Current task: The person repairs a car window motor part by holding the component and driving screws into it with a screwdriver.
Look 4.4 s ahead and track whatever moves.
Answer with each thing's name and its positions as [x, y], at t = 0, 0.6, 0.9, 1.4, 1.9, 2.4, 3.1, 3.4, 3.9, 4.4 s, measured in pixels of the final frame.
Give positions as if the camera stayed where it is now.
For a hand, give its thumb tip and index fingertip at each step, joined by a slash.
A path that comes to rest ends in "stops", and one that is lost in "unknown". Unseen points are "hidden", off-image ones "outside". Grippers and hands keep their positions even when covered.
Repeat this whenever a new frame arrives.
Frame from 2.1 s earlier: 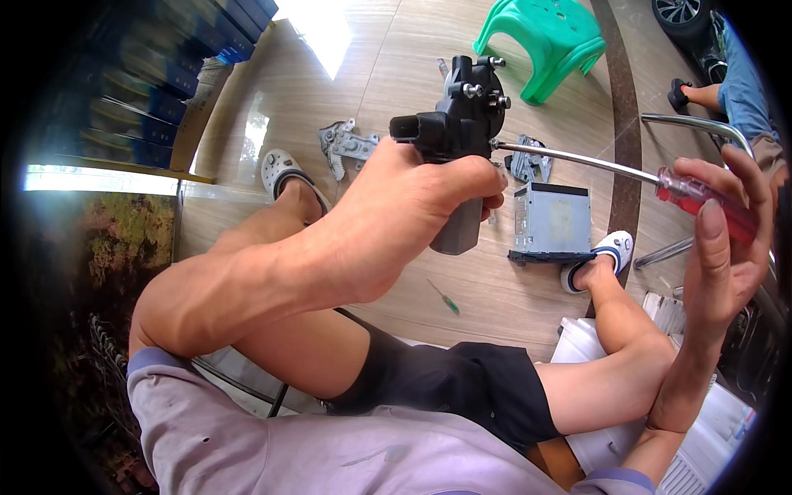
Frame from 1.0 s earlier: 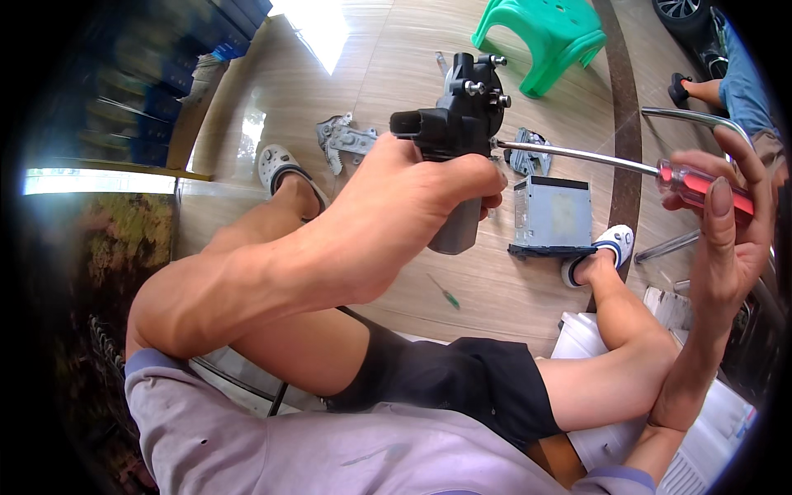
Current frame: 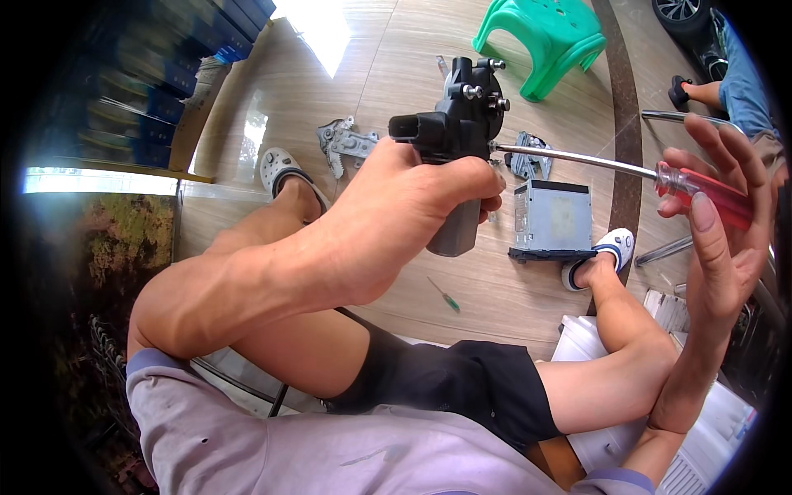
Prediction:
black car window motor: [459, 134] [451, 133] [449, 132] [455, 132] [442, 131] [437, 123] [452, 131] [460, 136] stops
red-handled screwdriver: [660, 176] [654, 176] [654, 176] [656, 178] [641, 172] [633, 177] [649, 181] [661, 185] [668, 191] [673, 189]
left hand: [505, 177]/[501, 192] [497, 172]/[496, 186] [496, 173]/[494, 185] [494, 176]/[494, 188] [477, 174]/[483, 187] [470, 161]/[478, 175] [487, 175]/[492, 188] [498, 181]/[499, 185] [506, 178]/[504, 183] [505, 183]/[502, 185]
right hand: [709, 197]/[717, 121] [692, 201]/[701, 155] [694, 202]/[701, 156] [699, 202]/[703, 163] [717, 184]/[691, 136] [688, 190]/[685, 129] [715, 175]/[701, 124] [730, 193]/[721, 130] [751, 196]/[729, 133] [752, 221]/[740, 138]

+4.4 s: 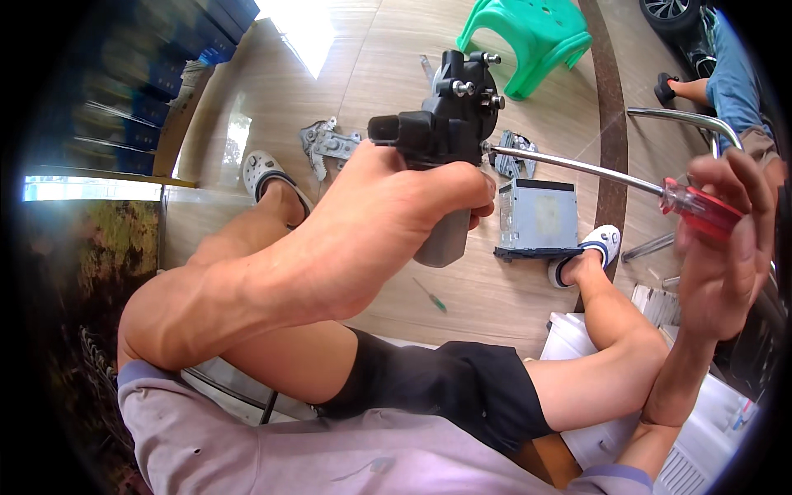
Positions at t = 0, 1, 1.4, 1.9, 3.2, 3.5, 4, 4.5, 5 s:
black car window motor: [449, 136] [454, 145] [450, 142] [458, 148] [456, 139] [481, 159] [488, 179] stops
red-handled screwdriver: [663, 192] [666, 201] [661, 193] [670, 210] [699, 186] hidden hidden hidden hidden
left hand: [492, 187]/[489, 189] [492, 196]/[489, 198] [489, 192]/[486, 195] [496, 197]/[492, 201] [496, 189]/[491, 176] [509, 208]/[511, 194] [512, 228]/[513, 212] [513, 230]/[515, 199] [506, 227]/[507, 207]
right hand: [744, 223]/[732, 141] [745, 231]/[746, 148] [744, 212]/[725, 145] [739, 253]/[732, 155] [765, 192]/[766, 149] [617, 189]/[611, 162] [527, 189]/[532, 192] [523, 199]/[525, 196] [529, 208]/[524, 185]

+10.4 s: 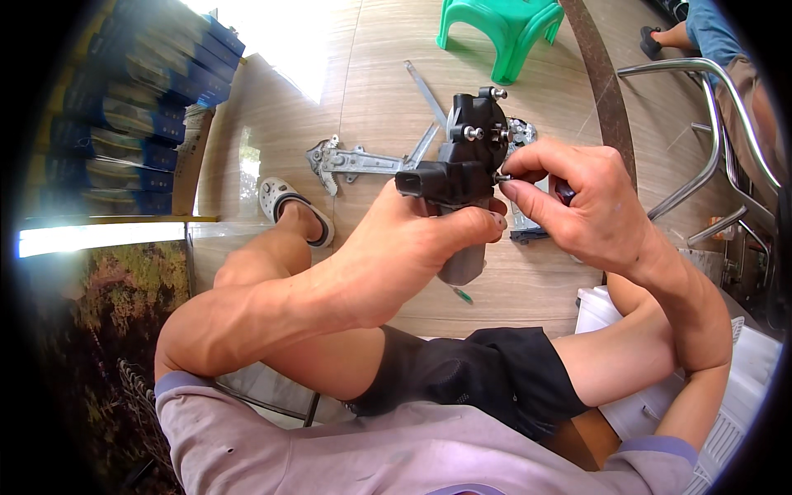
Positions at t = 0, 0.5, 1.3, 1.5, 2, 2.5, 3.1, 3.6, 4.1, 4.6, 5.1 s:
red-handled screwdriver: [563, 189] [568, 188] [563, 203] hidden hidden hidden [559, 210] [559, 207] [563, 207] [563, 208] [577, 204]
left hand: [496, 222]/[498, 195] [497, 219]/[499, 195] [496, 229]/[499, 202] [497, 231]/[500, 208] [498, 239]/[501, 217] [496, 242]/[502, 220] [494, 239]/[499, 219] [493, 236]/[495, 217] [497, 237]/[500, 213] [497, 240]/[500, 218] [493, 237]/[485, 245]
right hand: [520, 186]/[519, 172] [523, 184]/[524, 170] [521, 193]/[519, 176] [521, 197]/[521, 179] [516, 204]/[518, 189] [510, 199]/[526, 201] [513, 202]/[514, 186] [512, 201]/[515, 186] [517, 202]/[518, 181] [517, 206]/[518, 186] [518, 198]/[523, 178]

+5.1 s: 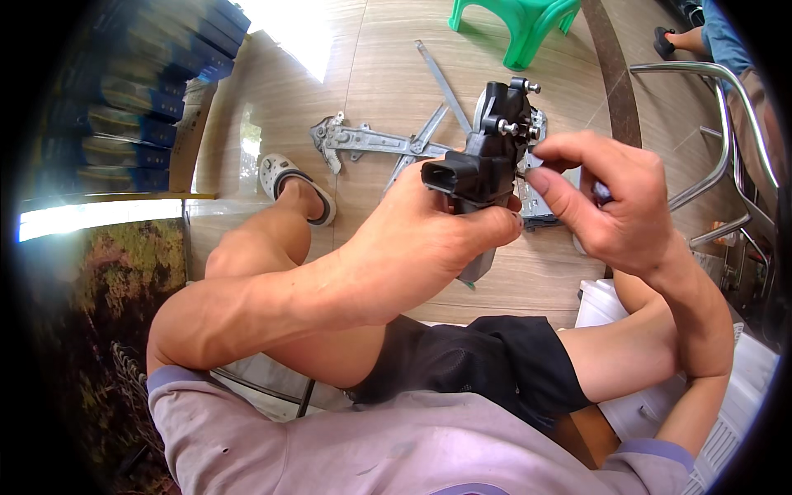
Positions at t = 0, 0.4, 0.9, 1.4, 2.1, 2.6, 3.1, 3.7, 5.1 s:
black car window motor: [486, 167] [494, 184] [496, 191] [496, 194] [489, 183] [477, 165] [477, 162] [480, 164] [467, 164]
red-handled screwdriver: [599, 192] [604, 193] [600, 198] [596, 199] [674, 153] [697, 129] [688, 145] [685, 143] [657, 126]
left hand: [513, 219]/[503, 227] [521, 236]/[519, 212] [522, 244]/[521, 225] [518, 244]/[510, 227] [513, 233]/[505, 232] [511, 216]/[505, 224] [515, 212]/[508, 224] [520, 214]/[512, 201] [514, 212]/[508, 215]
right hand: [539, 181]/[545, 160] [540, 171]/[543, 137] [539, 173]/[540, 147] [536, 175]/[541, 160] [670, 122]/[650, 45] unknown

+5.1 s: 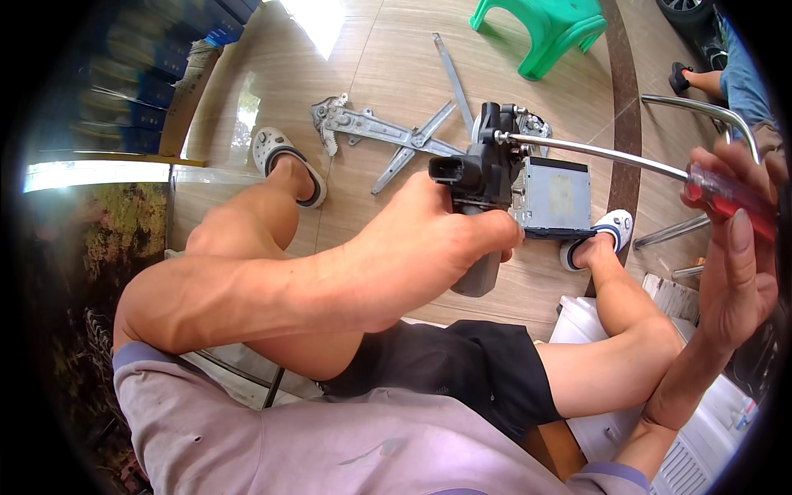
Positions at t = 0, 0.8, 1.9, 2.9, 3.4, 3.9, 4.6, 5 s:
left hand: [528, 233]/[518, 232] [524, 236]/[513, 238] [515, 240]/[500, 260] unknown

